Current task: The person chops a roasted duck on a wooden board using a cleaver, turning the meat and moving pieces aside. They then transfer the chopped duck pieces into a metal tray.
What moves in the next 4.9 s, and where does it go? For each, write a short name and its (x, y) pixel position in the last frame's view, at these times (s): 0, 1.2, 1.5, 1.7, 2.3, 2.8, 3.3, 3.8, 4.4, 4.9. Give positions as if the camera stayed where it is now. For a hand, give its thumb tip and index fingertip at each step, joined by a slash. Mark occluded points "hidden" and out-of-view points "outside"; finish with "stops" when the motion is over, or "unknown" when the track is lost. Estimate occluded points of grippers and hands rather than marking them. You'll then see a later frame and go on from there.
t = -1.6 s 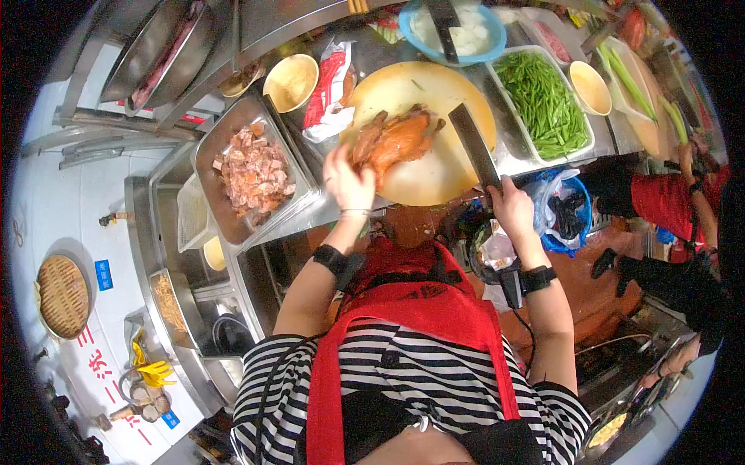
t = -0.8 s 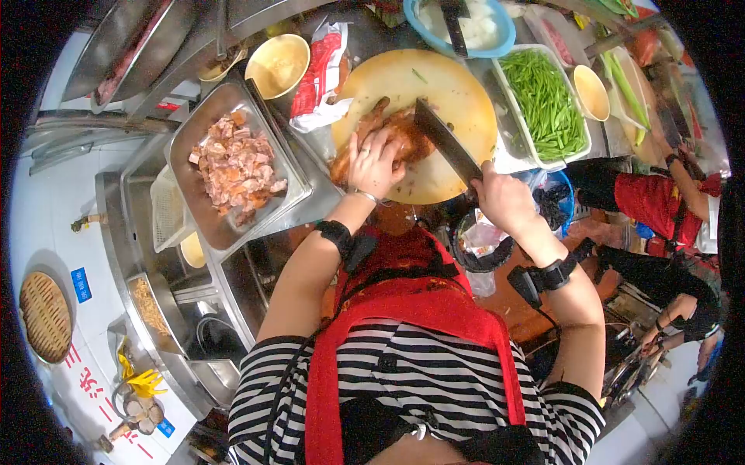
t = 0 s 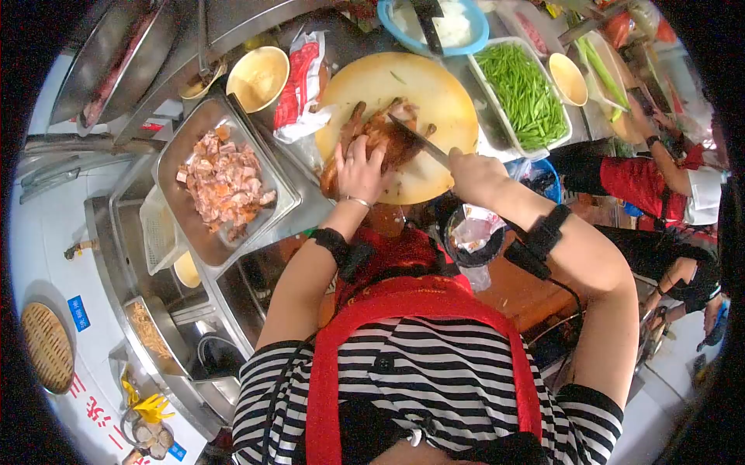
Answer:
steel cleaver: (421, 142) (477, 157) (476, 150) (478, 149) (518, 180) (457, 160) (416, 141) (379, 144) (412, 137) (402, 134)
roasted duck: (381, 142) (399, 145) (405, 143) (405, 143) (400, 142) (400, 115) (401, 112) (406, 107) (393, 93) (391, 91)
duck neck and head: (331, 178) (404, 144) (404, 144) (404, 144) (383, 178) (352, 94) (327, 158) (319, 186) (343, 195) (352, 221)
left hand: (389, 171)/(381, 144) (415, 116)/(409, 102) (411, 97)/(408, 94) (425, 86)/(420, 83) (397, 138)/(388, 116) (357, 95)/(341, 86) (351, 152)/(337, 143) (335, 175)/(324, 170) (348, 205)/(337, 192) (330, 229)/(338, 219)
right hand: (459, 177)/(457, 164) (490, 197)/(496, 191) (485, 191)/(494, 188) (486, 189)/(495, 186) (526, 215)/(534, 216) (479, 203)/(488, 198) (442, 173)/(454, 167) (409, 171)/(417, 161) (448, 164)/(453, 156) (435, 158)/(439, 149)

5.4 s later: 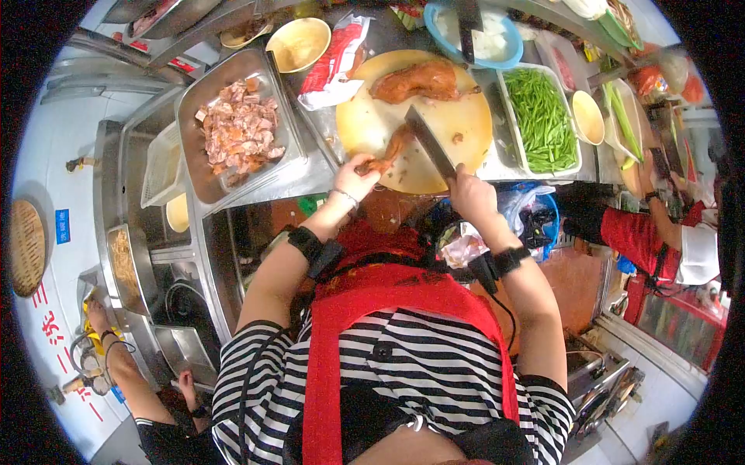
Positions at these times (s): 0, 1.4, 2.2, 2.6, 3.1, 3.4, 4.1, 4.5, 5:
steel cleaver: (432, 145) (420, 142) (416, 137) (413, 139) (416, 137) (420, 136) (418, 135) (417, 133) (410, 131)
duck neck and head: (385, 157) (390, 148) (382, 147) (381, 147) (384, 157) (382, 152) (379, 140) stops
left hand: (377, 173)/(374, 160) (382, 173)/(373, 152) (372, 170)/(376, 149) (371, 163)/(383, 149) (385, 181)/(372, 162) (381, 167)/(373, 157) (371, 155)/(372, 145) (370, 159)/(369, 152) (360, 149)/(367, 142)
right hand: (449, 178)/(461, 174) (442, 170)/(452, 168) (436, 171)/(450, 167) (437, 169)/(447, 161) (438, 165)/(450, 162) (442, 174)/(454, 171) (441, 164)/(453, 161) (437, 164)/(446, 146) (438, 164)/(449, 153)

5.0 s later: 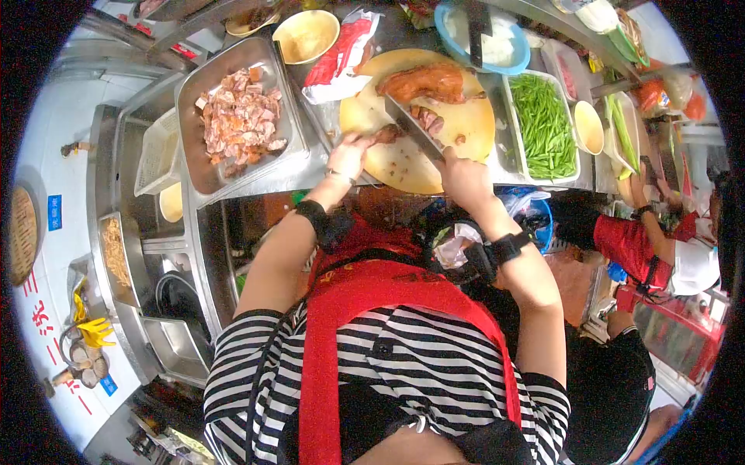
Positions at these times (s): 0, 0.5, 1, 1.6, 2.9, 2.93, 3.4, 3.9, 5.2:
steel cleaver: (416, 130) (422, 146) (409, 134) (421, 148) (339, 103) (329, 102) (499, 133) (556, 232) (566, 263)
duck neck and head: (383, 136) (380, 137) (388, 144) (343, 121) hidden hidden hidden hidden hidden
chopped duck neck pieces: (428, 120) (428, 120) (428, 120) (428, 120) (289, 73) (269, 73) hidden hidden hidden
left hand: (363, 146)/(370, 139) (366, 148)/(365, 145) (378, 155)/(377, 151) (345, 137)/(337, 132) (308, 74)/(280, 59) (293, 75)/(267, 62) (344, 133)/(338, 117) (340, 126)/(334, 128) (472, 125)/(470, 106)
right hand: (442, 165)/(453, 155) (444, 175)/(456, 173) (433, 164)/(445, 161) (444, 180)/(457, 177) (359, 150)/(362, 139) (357, 145)/(362, 135) (495, 169)/(497, 166) (542, 257)/(545, 256) (548, 286)/(552, 284)

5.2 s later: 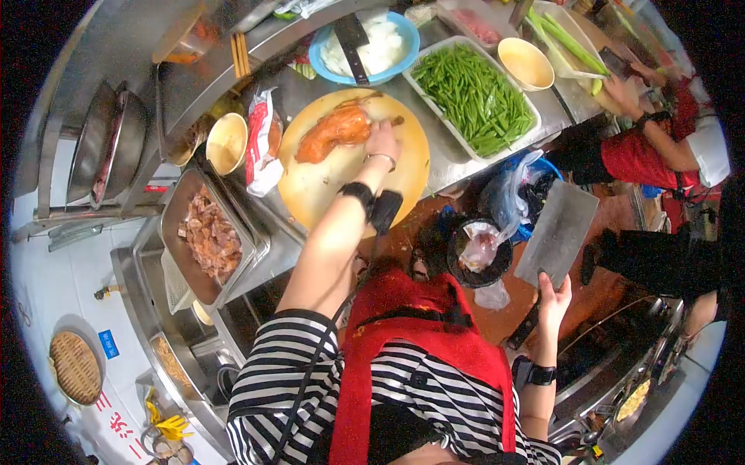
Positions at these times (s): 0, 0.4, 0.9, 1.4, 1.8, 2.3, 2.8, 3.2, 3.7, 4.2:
steel cleaver: (558, 235) (437, 181) (361, 155) (316, 128) (309, 139) (309, 146) (339, 151) (318, 155) (301, 113) (349, 176)
roasted duck: (335, 130) (329, 176) (320, 167) (317, 172) (317, 178) (316, 182) (302, 200) (307, 195) (306, 191) (280, 206)
left hand: (398, 140)/(387, 123) (329, 234)/(336, 225) (330, 182)/(301, 169) (299, 203)/(294, 199) (300, 202)/(299, 199) (300, 202)/(300, 199) (295, 213)/(293, 211) (350, 205)/(363, 209) (346, 207)/(355, 206) (304, 212)/(315, 218)
right hand: (545, 272)/(552, 266) (469, 225)/(478, 219) (401, 180)/(414, 177) (364, 153)/(377, 144) (350, 151)/(363, 140) (337, 155)/(350, 141) (375, 163)/(382, 151) (352, 180)/(367, 171) (338, 171)/(349, 165) (383, 192)/(389, 178)

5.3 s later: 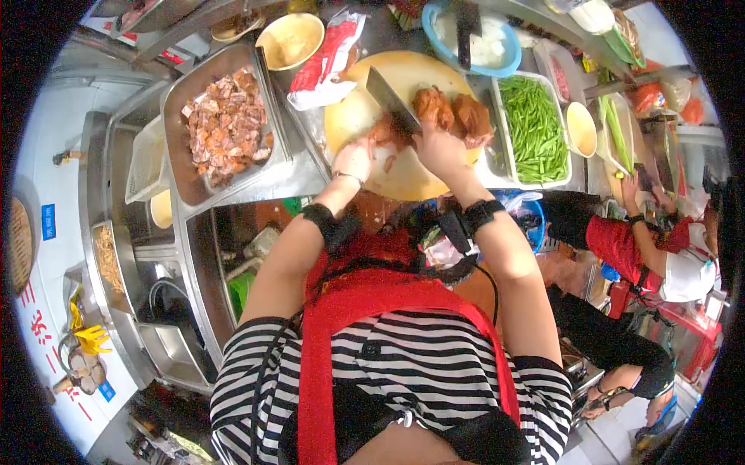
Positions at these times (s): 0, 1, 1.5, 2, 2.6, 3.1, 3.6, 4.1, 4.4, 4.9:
steel cleaver: (395, 103) (384, 119) (384, 111) (409, 111) (388, 127) (444, 116) (438, 157) (424, 138) (398, 139) (420, 143)
roasted duck: (388, 131) (377, 128) (382, 129) (405, 127) stops
chopped duck leg pieces: hidden hidden hidden hidden hidden hidden (380, 139) (379, 142) (384, 140) (383, 162)
left hand: (371, 142)/(363, 147) (361, 153)/(361, 143) (364, 146)/(365, 138) (350, 143)/(355, 134) (360, 145)/(364, 139) (353, 126)/(351, 116) (386, 144)/(376, 132) (375, 148)/(371, 139) (353, 160)/(351, 153) (390, 167)/(382, 155)
right hand: (417, 138)/(429, 131) (411, 157)/(423, 153) (408, 148)/(418, 140) (432, 155)/(447, 149) (413, 161)/(427, 154) (461, 162)/(475, 158) (458, 188)/(469, 190) (447, 179)/(459, 182) (428, 178)/(435, 173) (439, 175)/(452, 174)

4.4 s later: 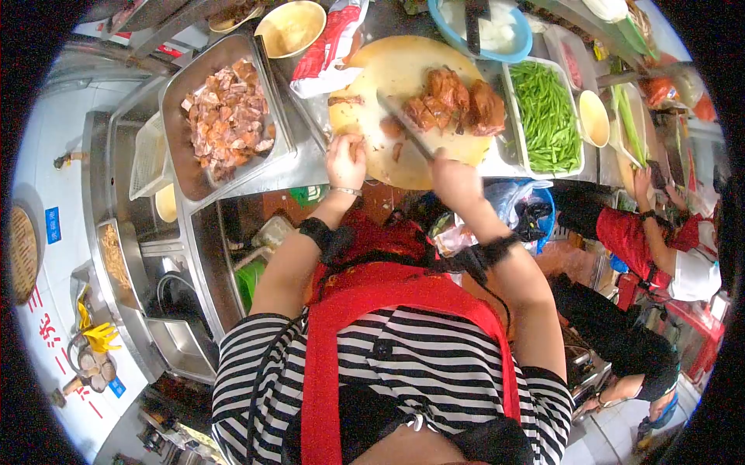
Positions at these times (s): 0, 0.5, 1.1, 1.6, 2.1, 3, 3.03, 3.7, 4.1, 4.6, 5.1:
steel cleaver: (406, 127) (429, 131) (427, 120) (400, 129) (429, 112) (405, 130) (411, 130) (431, 177) (344, 114) (451, 168) (462, 137)
roasted duck: (426, 113) (426, 113) (426, 113) (426, 113) (426, 113) (426, 113) (426, 113) (426, 113) (426, 113) (400, 127) (412, 117)
chopped duck leg pieces: (391, 128) (390, 151) (389, 127) (387, 128) (402, 124) (372, 134) (367, 131) (415, 136) (280, 81) hidden hidden
left hand: (359, 149)/(357, 142) (398, 155)/(389, 144) (363, 141)/(366, 134) (387, 134)/(383, 125) (372, 152)/(367, 150) (374, 145)/(352, 125) (374, 138)/(350, 117) (430, 142)/(420, 125) (297, 65)/(281, 61) (396, 141)/(397, 116) (406, 128)/(404, 113)
right hand: (438, 167)/(445, 162) (449, 164)/(462, 163) (450, 159)/(464, 159) (426, 168)/(438, 163) (447, 161)/(462, 163) (431, 168)/(443, 166) (438, 172)/(450, 169) (434, 206)/(435, 201) (374, 163)/(384, 151) (466, 204)/(476, 202) (473, 179)/(482, 183)

